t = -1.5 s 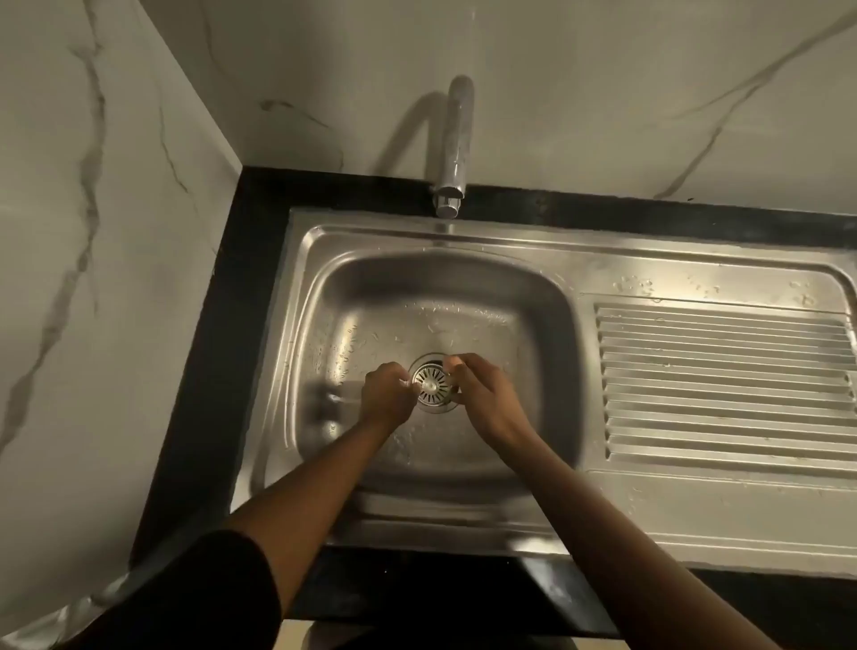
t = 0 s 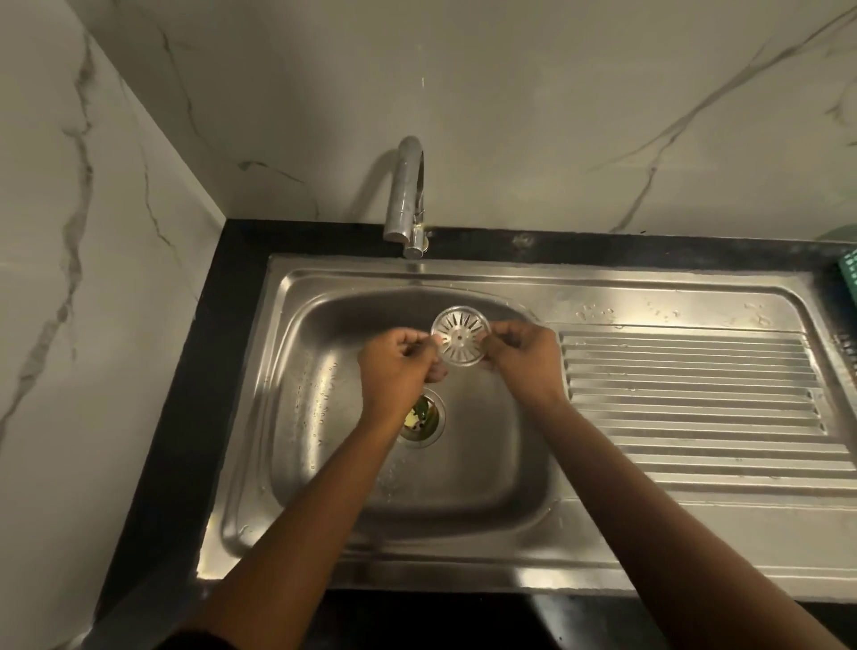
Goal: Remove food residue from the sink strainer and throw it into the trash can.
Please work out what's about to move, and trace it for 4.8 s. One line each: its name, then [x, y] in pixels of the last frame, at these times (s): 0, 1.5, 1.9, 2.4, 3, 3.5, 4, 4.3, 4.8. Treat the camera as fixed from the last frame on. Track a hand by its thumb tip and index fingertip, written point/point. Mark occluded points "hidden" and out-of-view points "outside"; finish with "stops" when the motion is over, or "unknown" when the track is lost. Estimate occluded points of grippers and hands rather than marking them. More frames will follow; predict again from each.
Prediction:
round metal sink strainer: [459, 336] [518, 247] stops
green leaf scrap: [427, 418] [427, 418] [427, 418] hidden hidden [414, 416] [414, 467] [365, 563] outside
pale yellow food scrap: [411, 418] [411, 418] [411, 418] [410, 418] [409, 417] [384, 420] [366, 503] [320, 632] outside
left hand: [433, 339]/[431, 344] [390, 381]/[387, 370] [410, 416]/[413, 408] [412, 424]/[413, 420] [405, 418]/[409, 413] [387, 421]/[387, 417] [371, 490]/[365, 481] [328, 601]/[320, 588] outside
right hand: [484, 337]/[477, 336] [495, 322]/[491, 307] [433, 426]/[414, 402] [432, 439]/[422, 427] [439, 428]/[426, 422] [427, 420]/[422, 428] [430, 471]/[429, 466] [385, 551]/[381, 546] outside

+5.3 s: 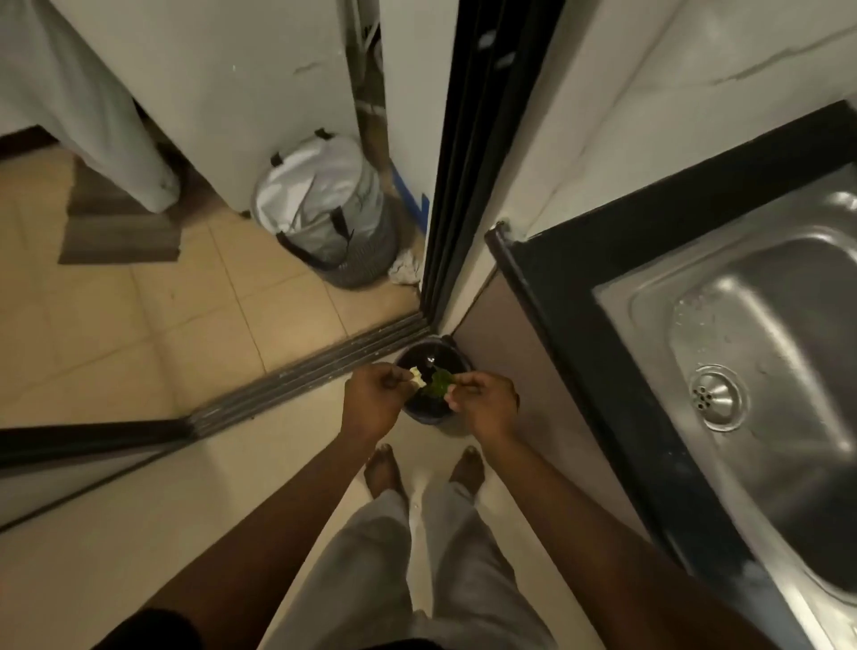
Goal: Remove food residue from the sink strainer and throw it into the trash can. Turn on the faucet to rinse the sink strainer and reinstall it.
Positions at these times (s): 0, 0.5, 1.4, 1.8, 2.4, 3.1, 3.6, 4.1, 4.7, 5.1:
left hand: [413, 388]/[412, 383] [408, 391]/[408, 388] [412, 375]/[416, 362] [473, 366]/[485, 356] [766, 429]/[779, 412] outside outside outside outside outside
right hand: [451, 392]/[452, 384] [445, 387]/[443, 381] [449, 378]/[448, 366] [523, 384]/[523, 366] [830, 487]/[838, 463] outside outside outside outside outside

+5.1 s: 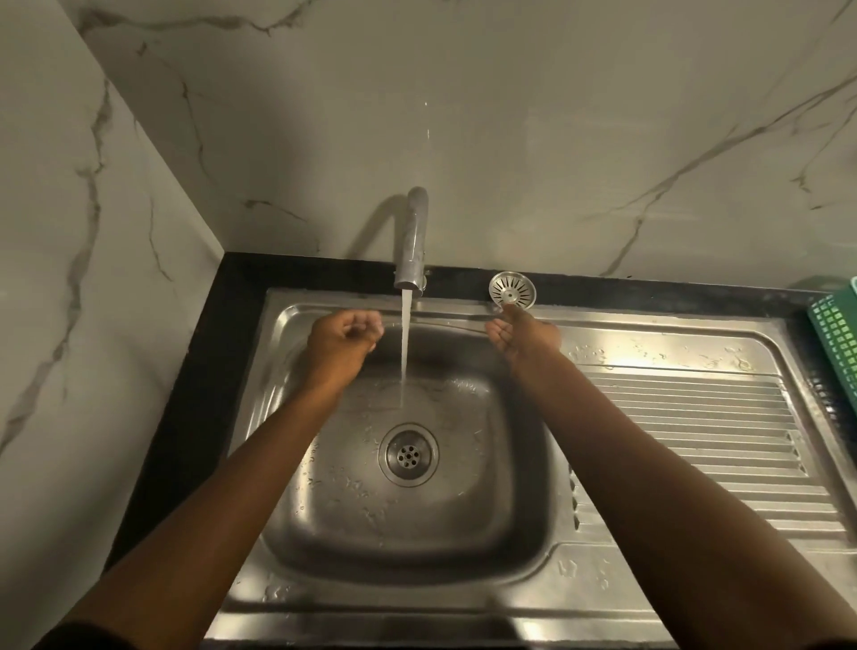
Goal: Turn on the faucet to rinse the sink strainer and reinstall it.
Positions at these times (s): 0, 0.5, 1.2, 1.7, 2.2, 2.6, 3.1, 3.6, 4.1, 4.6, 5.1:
round metal sink strainer: [512, 291] [509, 294] [400, 357] [386, 354] [383, 354] [415, 361] [393, 347] [406, 343] [399, 345] [434, 336] [417, 350]
left hand: [379, 329]/[380, 320] [361, 372]/[364, 360] [382, 368]/[387, 363] [371, 376]/[373, 370] [376, 376]/[374, 369] [390, 367]/[400, 373] [371, 359]/[384, 357] [384, 362]/[384, 349] [371, 349]/[371, 334] [389, 336]/[422, 353] [404, 341]/[410, 347]
right hand: [499, 303]/[499, 316] [514, 305]/[520, 311] [422, 343]/[426, 360] [405, 349]/[396, 344] [404, 339]/[402, 339] [447, 340]/[440, 344] [429, 333]/[421, 337] [440, 336]/[417, 323] [408, 339]/[405, 324] [445, 336]/[439, 318] [429, 369]/[419, 355]

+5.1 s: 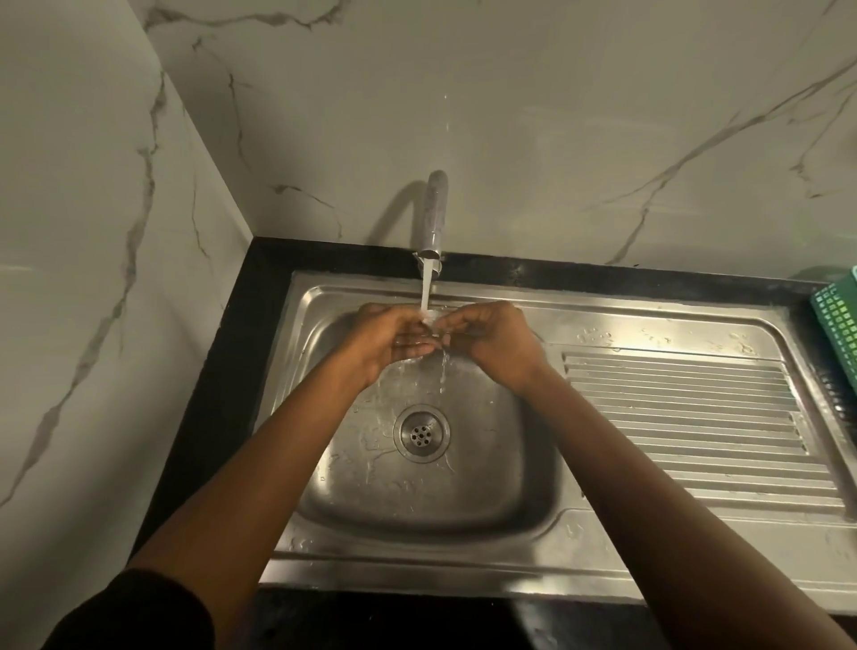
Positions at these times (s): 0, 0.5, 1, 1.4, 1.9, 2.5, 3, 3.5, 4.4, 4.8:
round metal sink strainer: [434, 326] [410, 317] [421, 356] [450, 382] [446, 380] [423, 420] [420, 437] [420, 433] [411, 428] [407, 426]
left hand: [423, 315]/[428, 321] [394, 330]/[393, 313] [391, 352]/[398, 350] [397, 282]/[396, 259] [409, 279]/[412, 259] [402, 422]/[400, 420] [399, 435]/[404, 433] [405, 432]/[400, 427] [470, 404]/[474, 405] [627, 465]/[638, 464]
right hand: [446, 340]/[437, 325] [441, 327]/[423, 312] [444, 343]/[439, 347] [474, 374]/[471, 378] [472, 373]/[470, 373] [445, 421]/[446, 418] [449, 433]/[440, 427] [447, 432]/[441, 424] [501, 433]/[496, 421] [670, 498]/[664, 484]

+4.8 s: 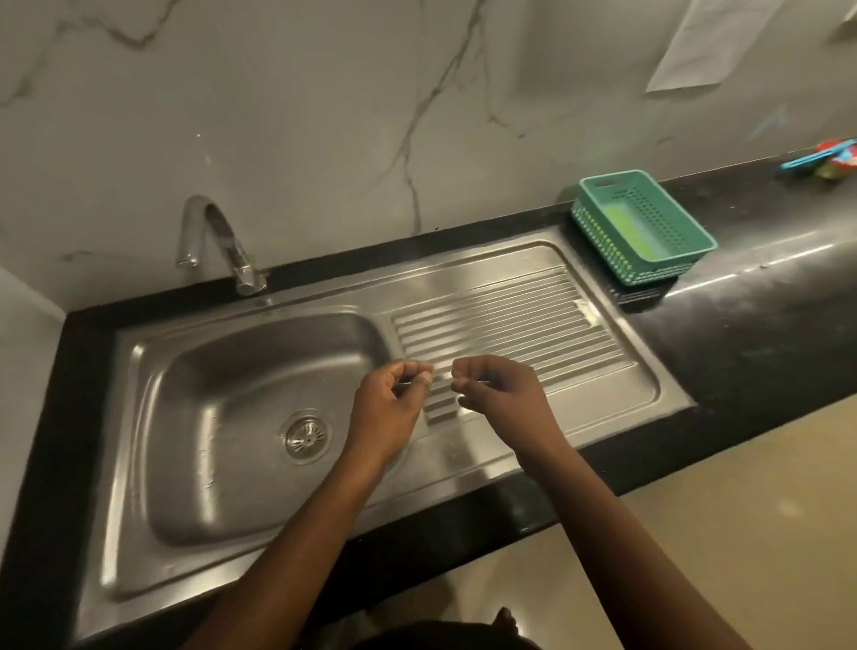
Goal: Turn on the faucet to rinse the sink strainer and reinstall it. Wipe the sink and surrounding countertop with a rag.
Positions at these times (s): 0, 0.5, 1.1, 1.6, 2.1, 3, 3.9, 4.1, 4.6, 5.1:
green rag: [629, 230] [629, 230] [629, 230] [629, 230] [629, 230] [579, 202] [596, 286] [630, 326] [597, 284] [601, 332]
left hand: [426, 371]/[434, 367] [610, 369]/[612, 362] [642, 295]/[644, 290] [667, 248]/[666, 243] [653, 268]/[650, 262] [625, 284]/[626, 277] [594, 310]/[594, 305] [601, 303]/[600, 298] [586, 310]/[586, 305] [581, 319]/[583, 312]
right hand: [462, 383]/[456, 374] [658, 383]/[649, 368] [684, 301]/[676, 288] [696, 232]/[683, 221] [665, 251]/[639, 248] [637, 191]/[616, 178] [618, 322]/[602, 301] [648, 359]/[630, 334] [626, 308]/[604, 294] [627, 362]/[599, 333]

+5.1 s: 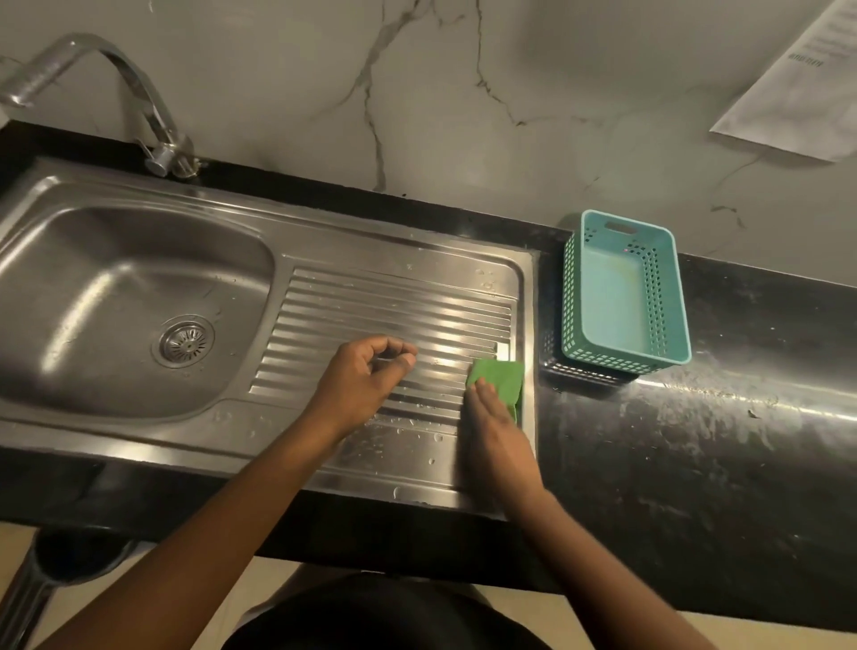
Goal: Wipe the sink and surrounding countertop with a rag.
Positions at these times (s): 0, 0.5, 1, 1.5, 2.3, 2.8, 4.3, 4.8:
green rag: [495, 386] [492, 424] [353, 413] [496, 440] [469, 468] [519, 444] [442, 416] [253, 376]
left hand: [409, 355]/[418, 349] [400, 361]/[410, 356] [371, 348]/[382, 342] [338, 356]/[349, 351] [303, 359]/[313, 359] [292, 377]/[303, 374] [232, 330]/[241, 328] [220, 327]/[230, 324]
right hand: [481, 430]/[472, 384] [477, 456]/[489, 406] [352, 451]/[345, 405] [469, 467]/[486, 431] [473, 511]/[463, 472] [500, 494]/[504, 448] [411, 448]/[415, 425] [240, 440]/[236, 393]

